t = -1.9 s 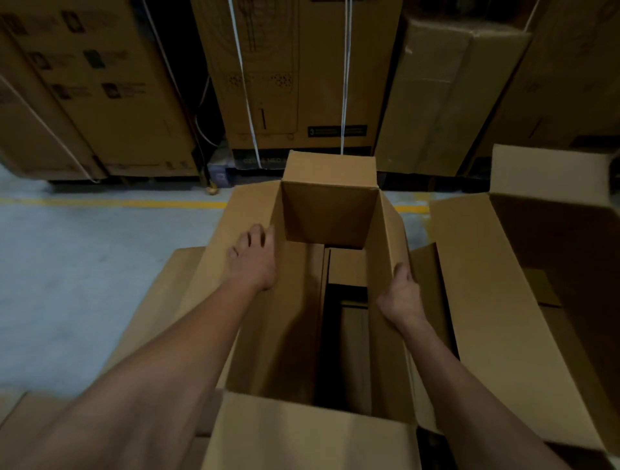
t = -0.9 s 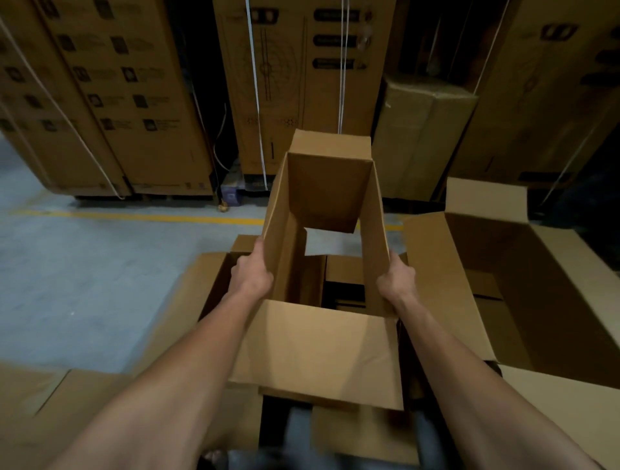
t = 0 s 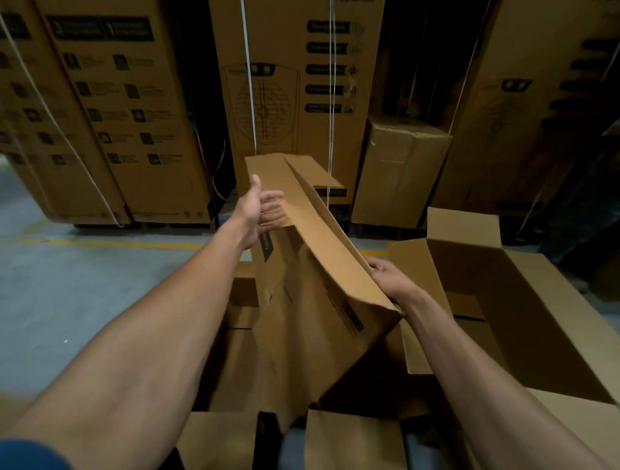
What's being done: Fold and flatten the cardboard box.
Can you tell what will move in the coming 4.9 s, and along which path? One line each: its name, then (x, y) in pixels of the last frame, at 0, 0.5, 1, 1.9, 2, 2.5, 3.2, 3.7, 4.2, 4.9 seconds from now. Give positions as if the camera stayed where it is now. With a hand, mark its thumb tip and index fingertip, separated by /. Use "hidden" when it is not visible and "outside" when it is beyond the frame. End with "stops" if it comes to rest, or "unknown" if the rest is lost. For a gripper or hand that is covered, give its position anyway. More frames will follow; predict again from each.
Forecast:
brown printed cardboard box: (315, 276) (293, 231) (293, 250) (289, 303) (299, 306) (306, 305) (228, 259) (55, 289) outside outside
left hand: (256, 176)/(284, 197) (288, 261)/(298, 289) (255, 280)/(254, 281) (250, 324)/(243, 317) (251, 326)/(241, 317) (254, 326)/(240, 320) (182, 299)/(172, 296) (14, 362)/(20, 355) outside outside
right hand: (352, 272)/(349, 261) (339, 236)/(341, 234) (353, 259)/(346, 259) (353, 319)/(338, 320) (364, 331)/(354, 335) (346, 320)/(333, 343) (291, 292)/(303, 278) (162, 300)/(172, 283) (43, 358)/(47, 345) (51, 444)/(54, 429)

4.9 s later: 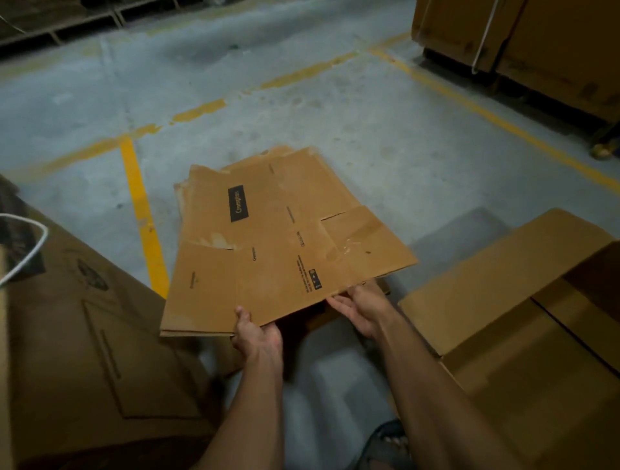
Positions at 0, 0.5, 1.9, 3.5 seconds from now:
brown printed cardboard box: (276, 242) (275, 258) (369, 287) (369, 287)
left hand: (242, 304)/(243, 311) (270, 337)/(274, 338) unknown
right hand: (342, 288)/(347, 272) (346, 303)/(349, 296) unknown

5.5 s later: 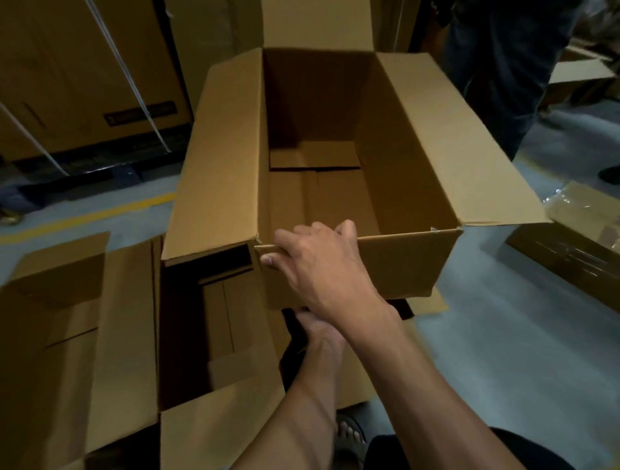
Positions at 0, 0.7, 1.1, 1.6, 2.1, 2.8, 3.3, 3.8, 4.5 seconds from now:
brown printed cardboard box: (334, 174) outside outside (73, 270) (66, 274) (71, 293) (67, 304) (70, 288) (104, 289)
right hand: (263, 251)/(276, 254) outside unknown

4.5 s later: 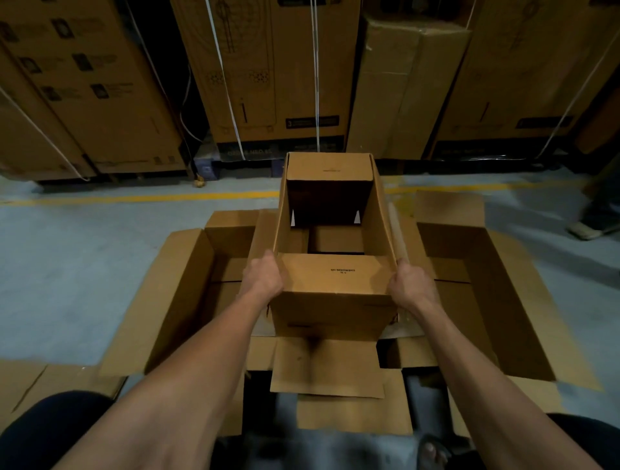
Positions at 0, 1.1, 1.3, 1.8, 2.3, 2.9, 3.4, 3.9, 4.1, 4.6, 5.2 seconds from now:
brown printed cardboard box: (331, 257) (323, 271) (324, 283) (321, 278) (324, 275) (322, 265) (319, 265) (320, 266) (321, 263) (318, 270) (307, 256)
left hand: (276, 273)/(272, 260) (314, 292)/(316, 293) (330, 343)/(324, 319) (357, 311)/(334, 316) (330, 241)/(319, 224) (315, 188)/(313, 153) (325, 191)/(326, 157) (294, 210)/(287, 175) (268, 248)/(260, 210) (259, 312)/(244, 275) (248, 271)/(236, 238)
right hand: (396, 276)/(398, 272) (400, 243)/(398, 263) (393, 252)/(395, 267) (372, 273)/(386, 262) (368, 235)/(376, 216) (366, 241)/(371, 209) (364, 240)/(369, 206) (367, 250)/(378, 209) (370, 264)/(383, 232) (381, 314)/(396, 275) (391, 286)/(389, 247)

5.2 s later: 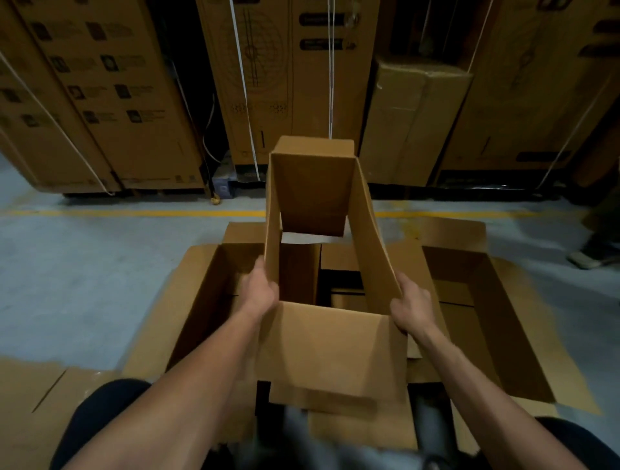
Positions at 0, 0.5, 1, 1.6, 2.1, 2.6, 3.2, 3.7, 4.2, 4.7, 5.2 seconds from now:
brown printed cardboard box: (325, 271) (342, 206) (370, 211) (423, 297) (420, 224) (407, 197) (397, 166) (352, 168) (338, 243) (341, 263) (261, 199)
left hand: (271, 283)/(261, 253) (262, 216)/(262, 181) (291, 222)/(302, 196) (318, 267)/(336, 264) (312, 225)/(329, 220) (298, 229)/(316, 233) (286, 224)/(322, 256) (280, 217)/(276, 212) (272, 265)/(261, 258) (279, 295)/(271, 279) (207, 260)/(197, 254)
right hand: (400, 302)/(399, 266) (423, 240)/(428, 203) (429, 162)/(422, 163) (406, 205)/(401, 204) (434, 258)/(410, 287) (433, 228)/(438, 229) (434, 200)/(433, 198) (413, 197)/(410, 196) (392, 252)/(402, 247) (399, 286)/(413, 271) (329, 232)/(345, 228)

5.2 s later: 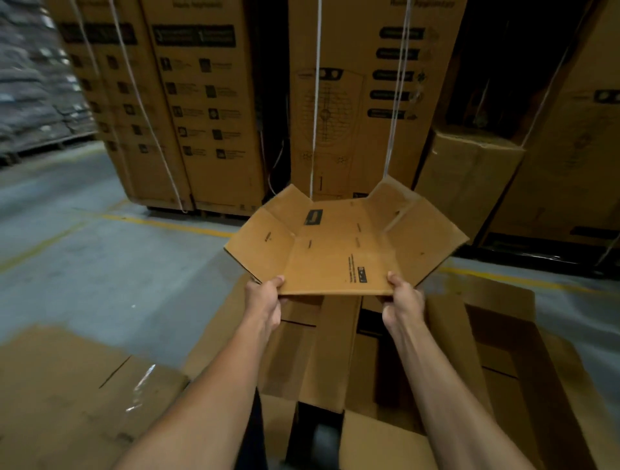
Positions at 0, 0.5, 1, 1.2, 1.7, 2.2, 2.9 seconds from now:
brown printed cardboard box: (339, 242) (200, 239) (47, 321) (26, 364) (26, 408) (25, 413) (41, 416)
left hand: (283, 283)/(274, 276) (153, 293)/(145, 293) (17, 395)/(3, 408) (14, 435)/(3, 452) outside outside (197, 369)/(197, 369)
right hand: (386, 276)/(398, 275) (259, 258)/(276, 258) (134, 310)/(138, 303) (130, 354)/(130, 338) (121, 397)/(133, 382) (128, 393)/(129, 392) (238, 326)/(242, 330)

